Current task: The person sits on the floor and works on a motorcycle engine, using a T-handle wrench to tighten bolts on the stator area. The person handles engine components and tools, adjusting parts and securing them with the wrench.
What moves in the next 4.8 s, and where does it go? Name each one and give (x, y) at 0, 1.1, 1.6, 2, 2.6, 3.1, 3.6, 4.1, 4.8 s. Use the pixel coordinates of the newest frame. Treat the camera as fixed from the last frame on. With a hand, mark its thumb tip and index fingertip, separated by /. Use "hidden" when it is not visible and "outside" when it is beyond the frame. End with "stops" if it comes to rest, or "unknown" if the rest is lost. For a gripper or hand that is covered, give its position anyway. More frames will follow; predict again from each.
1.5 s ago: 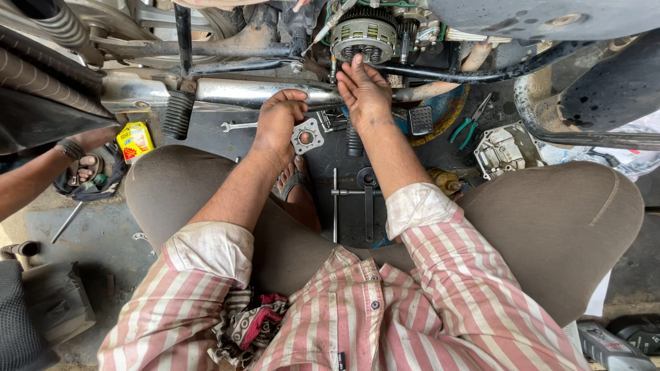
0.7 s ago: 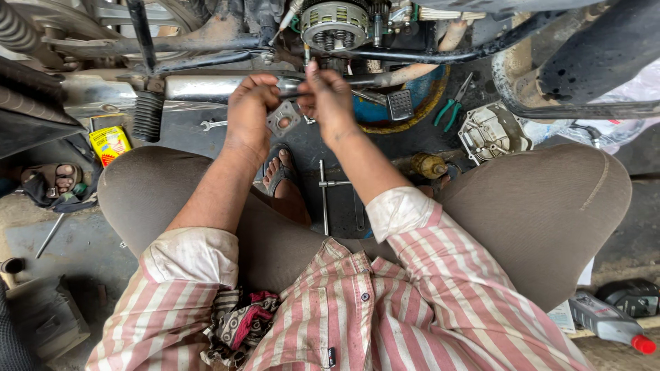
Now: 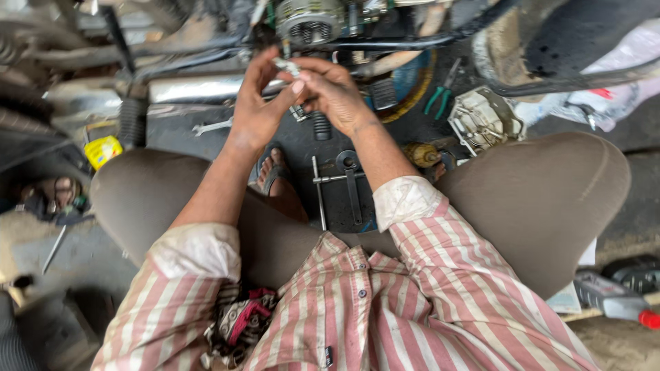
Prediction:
square metal clutch lifter plate: (288, 68) (399, 114) (393, 115) (395, 114) (393, 110) (400, 107) (402, 96) (367, 41) (390, 35)
handful of small steel bolts: hidden (505, 202) (505, 202) (505, 202) (520, 196) (549, 208) (580, 204) (637, 196) (409, 69)
left hand: (300, 85)/(277, 51) (398, 121)/(395, 120) (393, 121)/(389, 121) (398, 118)/(393, 117) (397, 114)/(391, 112) (403, 110)/(395, 113) (403, 106)/(398, 96) (361, 50)/(362, 41) (383, 40)/(376, 34)
right hand: (303, 74)/(291, 63) (507, 191)/(507, 189) (509, 193)/(509, 192) (532, 210)/(525, 209) (505, 188)/(503, 195) (533, 209)/(539, 206) (477, 192)/(474, 206) (616, 204)/(600, 202) (408, 76)/(407, 75)

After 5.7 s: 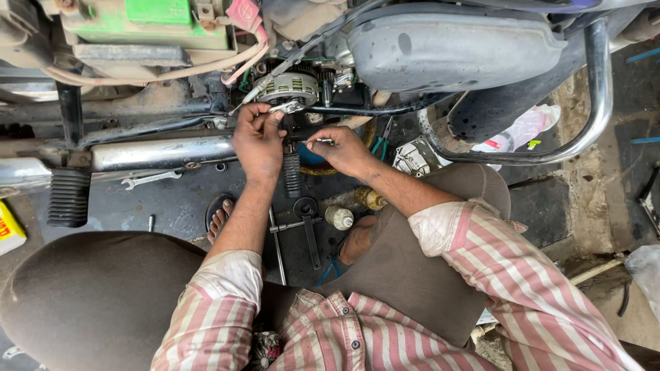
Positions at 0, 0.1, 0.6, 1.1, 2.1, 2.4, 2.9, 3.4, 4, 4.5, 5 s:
square metal clutch lifter plate: (288, 106) (287, 105) (274, 102) (278, 103) (287, 102) (285, 104) (286, 104) (285, 105) (283, 104) (275, 104) (283, 99)
handful of small steel bolts: (322, 141) (320, 138) (310, 137) (300, 137) (297, 132) (302, 135) (301, 138) (301, 138) (301, 134) (289, 134) (296, 134)
left hand: (279, 113)/(270, 110) (277, 110)/(267, 109) (266, 114)/(259, 111) (274, 107)/(263, 109) (279, 105)/(270, 110) (278, 105)/(271, 112) (279, 106)/(270, 113) (278, 108)/(270, 114) (276, 107)/(267, 113) (268, 107)/(261, 116) (266, 100)/(257, 108)
right hand: (306, 146)/(305, 145) (308, 143)/(304, 144) (286, 115)/(281, 117) (291, 121)/(288, 118) (300, 100)/(286, 113) (297, 102)/(292, 114) (296, 106)/(288, 115) (295, 105)/(289, 117) (304, 105)/(291, 119) (287, 103)/(283, 109) (298, 98)/(283, 111)

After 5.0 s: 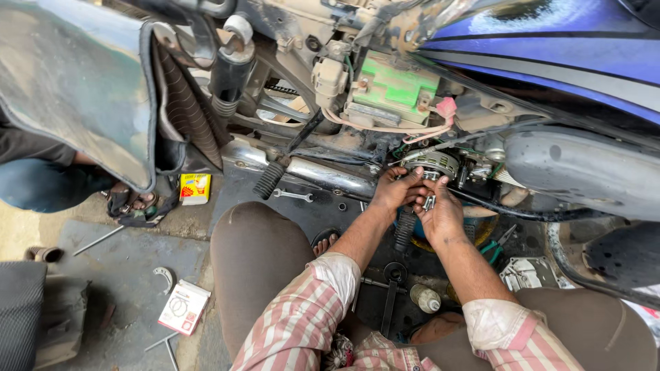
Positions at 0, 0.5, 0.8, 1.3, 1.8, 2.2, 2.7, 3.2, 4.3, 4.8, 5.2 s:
square metal clutch lifter plate: (429, 174) (465, 188) (466, 186) (470, 183) (474, 183) (476, 182) (477, 180) (488, 183) (478, 185) (452, 181) (471, 181)
left hand: (417, 169)/(404, 173) (431, 181)/(418, 181) (435, 177)/(421, 178) (434, 176)/(419, 178) (434, 177)/(421, 179) (432, 177)/(421, 179) (435, 178)/(422, 178) (435, 174)/(423, 179) (434, 181)/(424, 174) (423, 189)/(416, 199) (436, 188)/(424, 191)
right hand: (442, 178)/(424, 182) (439, 204)/(435, 194) (436, 198)/(428, 194) (430, 197)/(419, 193) (425, 194)/(427, 192) (422, 194)/(423, 194) (426, 189)/(426, 195) (435, 185)/(425, 189) (425, 194)/(424, 190) (425, 191)/(425, 198) (441, 191)/(436, 194)

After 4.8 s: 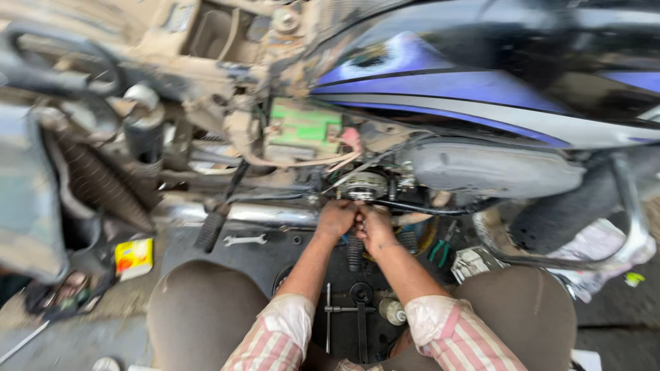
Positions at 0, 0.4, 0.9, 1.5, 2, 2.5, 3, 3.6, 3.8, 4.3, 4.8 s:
handful of small steel bolts: hidden hidden (366, 215) (368, 215) (366, 214) (367, 210) (364, 190) (364, 195) (358, 198) hidden hidden
left hand: (351, 204)/(349, 215) (360, 201)/(351, 207) (356, 200)/(357, 205) (350, 195)/(355, 204) (356, 193)/(354, 201) (357, 188)/(346, 192) (355, 191)/(345, 199) (354, 197)/(348, 200) (355, 199)/(349, 209) (346, 197)/(355, 204) (350, 192)/(345, 205)
right hand: (355, 206)/(356, 212) (367, 202)/(363, 206) (370, 211)/(372, 202) (369, 214)/(369, 200) (367, 216)/(368, 198) (370, 193)/(365, 188) (365, 193)/(362, 196) (361, 202)/(360, 203) (361, 199)/(359, 201) (360, 199)/(358, 203) (358, 193)/(357, 200)

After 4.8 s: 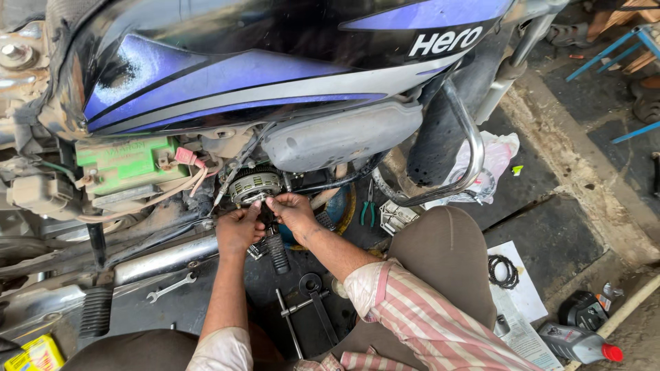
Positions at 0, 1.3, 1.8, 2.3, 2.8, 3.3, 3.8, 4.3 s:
left hand: (258, 202)/(261, 215) (259, 200)/(261, 206) (255, 198)/(264, 203) (254, 199)/(265, 203) (260, 195)/(263, 201) (258, 193)/(258, 204) stops

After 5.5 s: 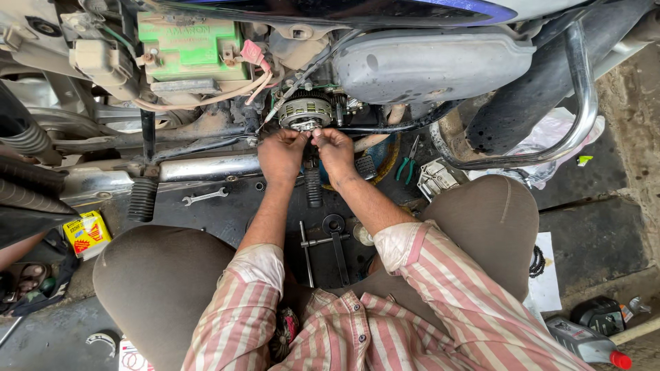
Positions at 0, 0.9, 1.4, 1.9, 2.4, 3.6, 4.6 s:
left hand: (304, 133)/(298, 137) (245, 248)/(217, 206) (333, 161)/(326, 136) (290, 137)/(291, 128) (279, 130)/(279, 124) (285, 105)/(287, 122) (278, 108)/(291, 119)
right hand: (317, 130)/(311, 136) (428, 171)/(419, 173) (335, 140)/(332, 122) (306, 178)/(300, 152) (291, 198)/(283, 188) (285, 193)/(281, 186) (386, 133)/(397, 144)

